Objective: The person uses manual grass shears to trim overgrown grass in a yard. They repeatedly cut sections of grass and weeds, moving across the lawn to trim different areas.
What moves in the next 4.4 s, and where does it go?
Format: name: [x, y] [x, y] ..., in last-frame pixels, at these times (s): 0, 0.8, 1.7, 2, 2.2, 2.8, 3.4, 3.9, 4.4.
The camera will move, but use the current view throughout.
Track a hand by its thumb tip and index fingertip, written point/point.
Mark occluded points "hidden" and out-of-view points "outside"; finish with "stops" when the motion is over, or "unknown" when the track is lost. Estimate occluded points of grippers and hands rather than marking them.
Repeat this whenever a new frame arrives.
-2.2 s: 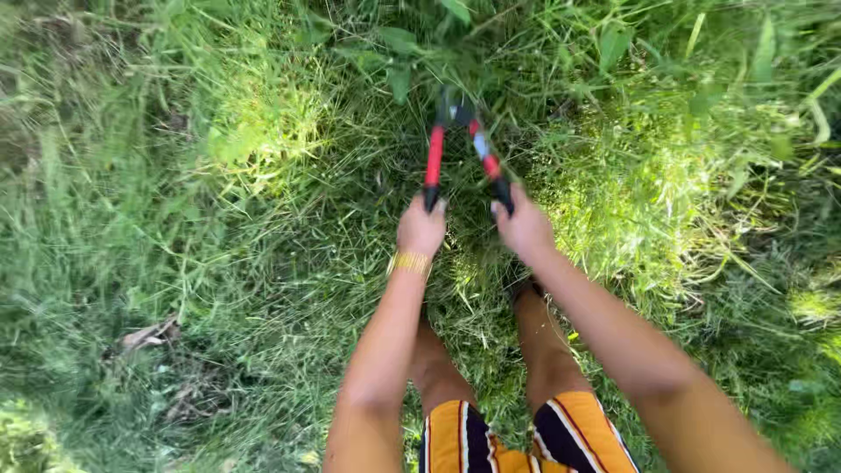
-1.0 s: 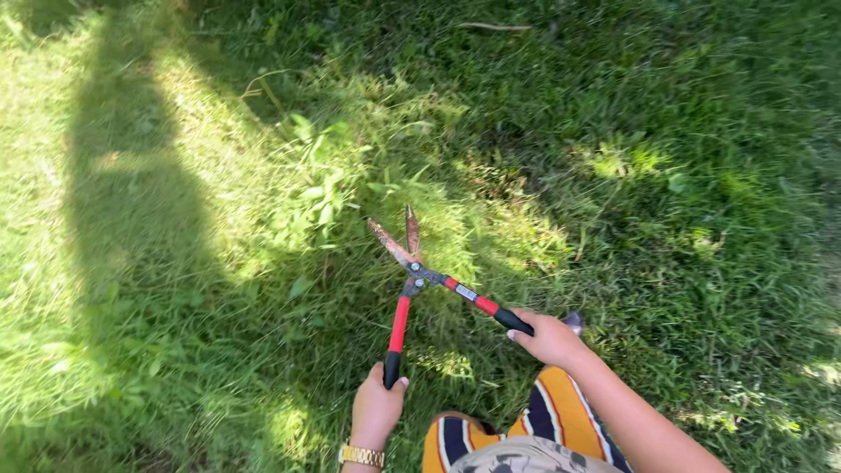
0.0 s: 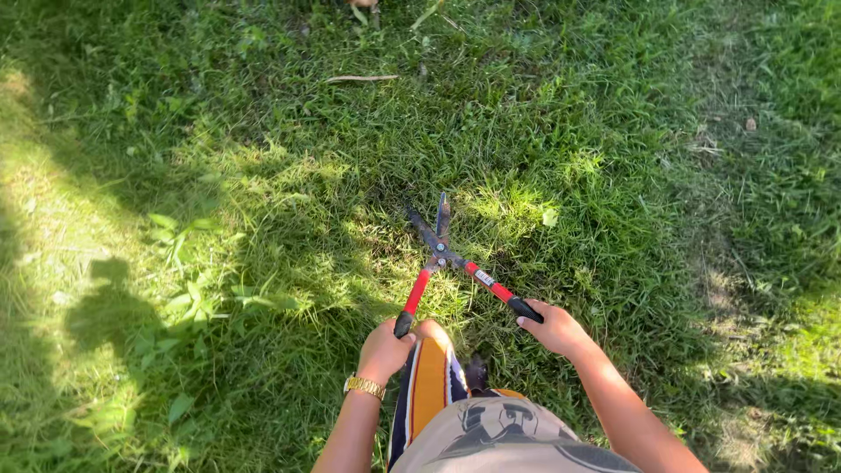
red-handled grass shears: [442, 255] [481, 135] outside outside outside outside outside outside outside
left hand: [411, 336]/[402, 331] [436, 178]/[423, 178] [405, 30]/[398, 43] [333, 37]/[328, 49] [297, 31]/[298, 45] [281, 20]/[283, 30] outside outside outside
right hand: [519, 323]/[522, 306] [531, 201]/[537, 195] [477, 6]/[474, 8] outside outside outside outside outside outside

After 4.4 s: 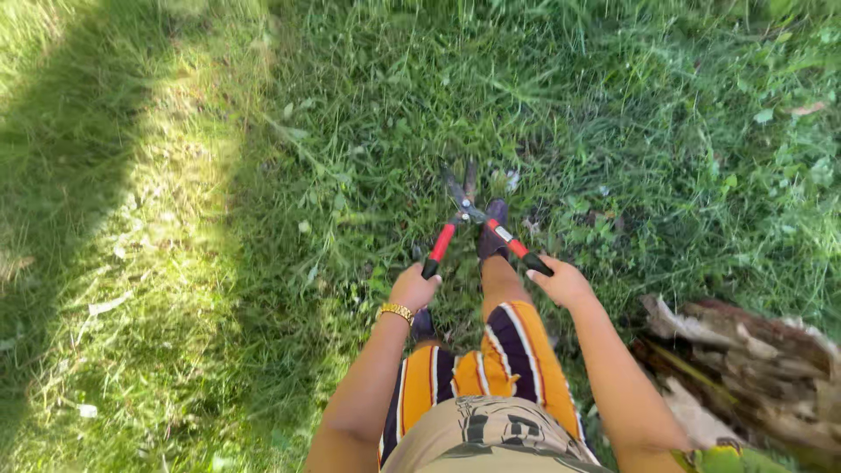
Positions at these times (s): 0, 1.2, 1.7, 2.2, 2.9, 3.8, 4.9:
red-handled grass shears: [467, 210] [429, 25] [410, 2] outside outside outside outside
left hand: [439, 279]/[427, 282] [407, 83]/[405, 94] [408, 57]/[406, 71] [422, 40]/[419, 55] [430, 24]/[424, 37] outside outside
right hand: [530, 278]/[537, 261] outside outside outside outside outside outside

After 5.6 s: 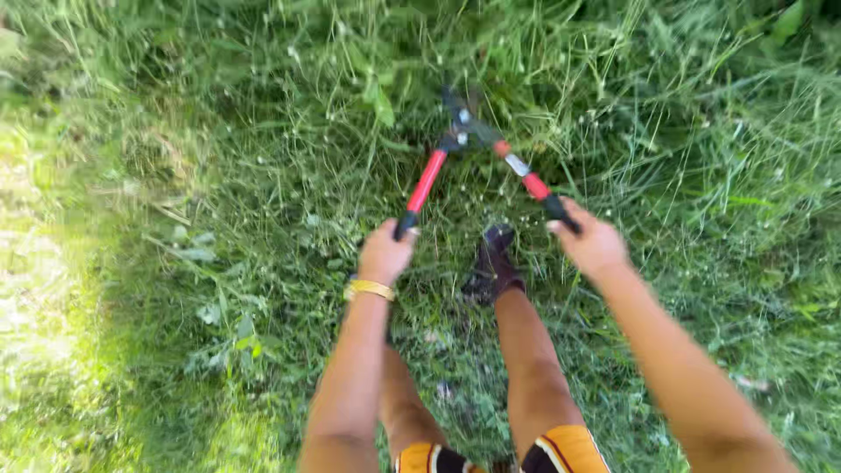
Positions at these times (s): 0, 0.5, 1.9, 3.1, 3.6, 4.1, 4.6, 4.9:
red-handled grass shears: [463, 129] [481, 47] [395, 132] [475, 247] [523, 231] [584, 278] [546, 188] [546, 171]
left hand: [411, 230]/[400, 225] [429, 110]/[422, 117] [371, 255]/[363, 251] [416, 305]/[402, 296] [444, 288]/[428, 282] [489, 333]/[477, 319] [462, 245]/[449, 233] [508, 261]/[489, 257]
right hand: [553, 226]/[567, 200] [556, 103]/[574, 85] [480, 245]/[494, 205] [465, 338]/[485, 324] [551, 332]/[566, 313] [610, 396]/[628, 373] [578, 281]/[591, 261] [557, 276]/[576, 252]

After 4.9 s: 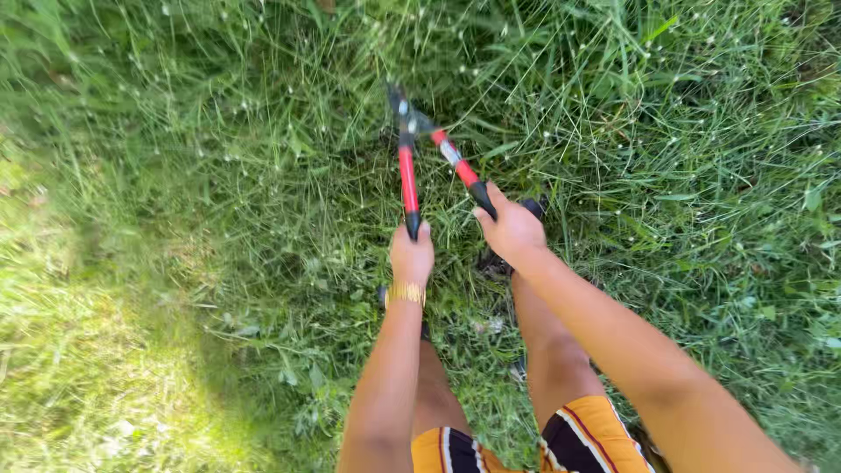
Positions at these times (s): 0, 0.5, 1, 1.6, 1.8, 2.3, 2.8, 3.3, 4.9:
red-handled grass shears: [410, 122] [471, 82] [437, 122] [405, 81] [342, 32] [487, 216] [540, 181] [557, 197] hidden
left hand: [427, 218]/[415, 223] [412, 176]/[398, 182] [397, 255]/[387, 257] [379, 193]/[369, 204] [364, 177]/[357, 192] [397, 303]/[376, 297] [453, 230]/[439, 221] [478, 250]/[460, 234] outside
right hand: [474, 210]/[489, 179] [568, 147]/[576, 122] [545, 214]/[550, 177] [483, 166]/[487, 150] [422, 162]/[435, 124] [593, 318]/[590, 288] [584, 290]/[594, 269] [609, 306]/[617, 284] outside

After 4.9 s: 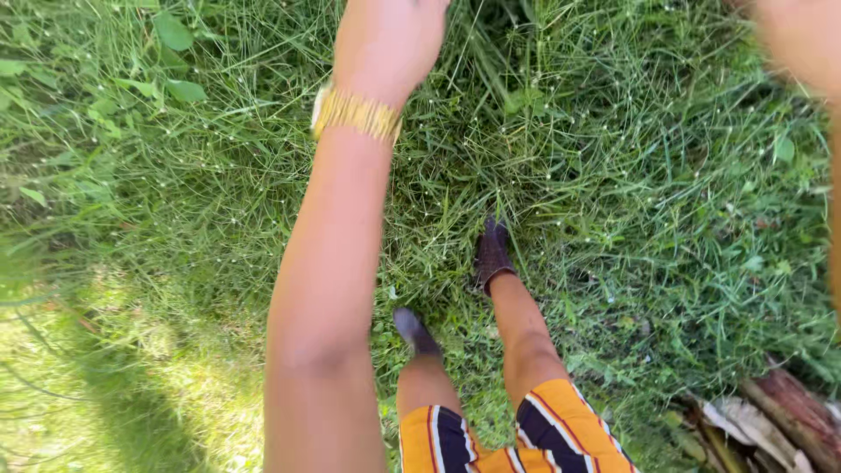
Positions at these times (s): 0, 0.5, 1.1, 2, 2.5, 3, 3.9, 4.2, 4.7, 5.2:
red-handled grass shears: hidden [430, 184] [395, 74] [378, 149] [378, 175] [325, 65] [460, 256] [469, 278] [532, 227] [518, 302]
left hand: outside [359, 256]/[351, 250] [378, 176]/[370, 175] [342, 236]/[334, 230] [285, 232]/[278, 222] [294, 174]/[283, 167] [398, 309]/[387, 291] [386, 322]/[380, 299] [466, 291]/[458, 272] [447, 302]/[439, 286]
right hand: [669, 43]/outside [536, 248]/[543, 223] [453, 175]/[474, 151] [392, 251]/[409, 233] [453, 270]/[467, 245] [356, 186]/[379, 155] [440, 345]/[458, 334] [472, 379]/[489, 362] [487, 315]/[508, 304] [504, 390]/[517, 374]

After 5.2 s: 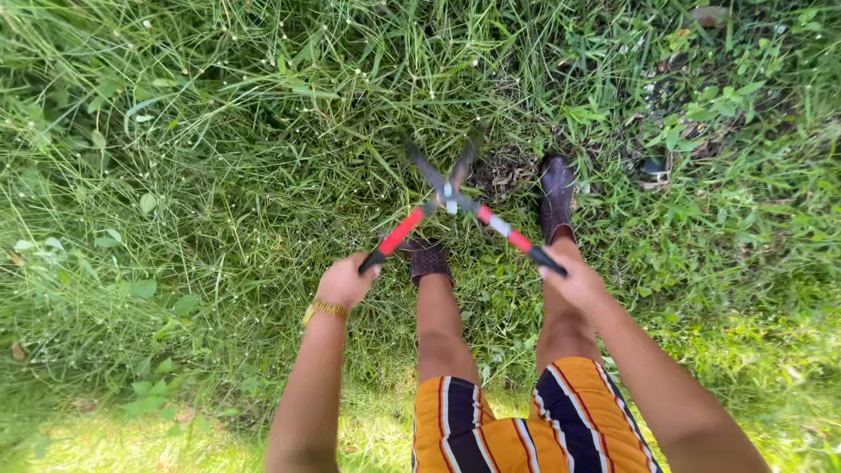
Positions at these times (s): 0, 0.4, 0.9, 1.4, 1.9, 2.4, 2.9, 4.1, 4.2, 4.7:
red-handled grass shears: [449, 198] [425, 119] [458, 151] [438, 237] [282, 312] [224, 218] [154, 123] outside outside [135, 189]
left hand: [378, 269]/[369, 264] [400, 234]/[385, 222] [443, 239]/[428, 239] [396, 345]/[382, 328] [283, 436]/[277, 418] [239, 366]/[244, 354] [189, 229]/[197, 226] outside outside [136, 304]/[150, 313]
right hand: [538, 271]/[542, 244] [507, 219]/[514, 189] [507, 242]/[517, 220] [554, 311]/[558, 275] [426, 352]/[429, 305] [421, 271]/[428, 210] [248, 67]/[244, 39] outside outside [250, 181]/[250, 154]

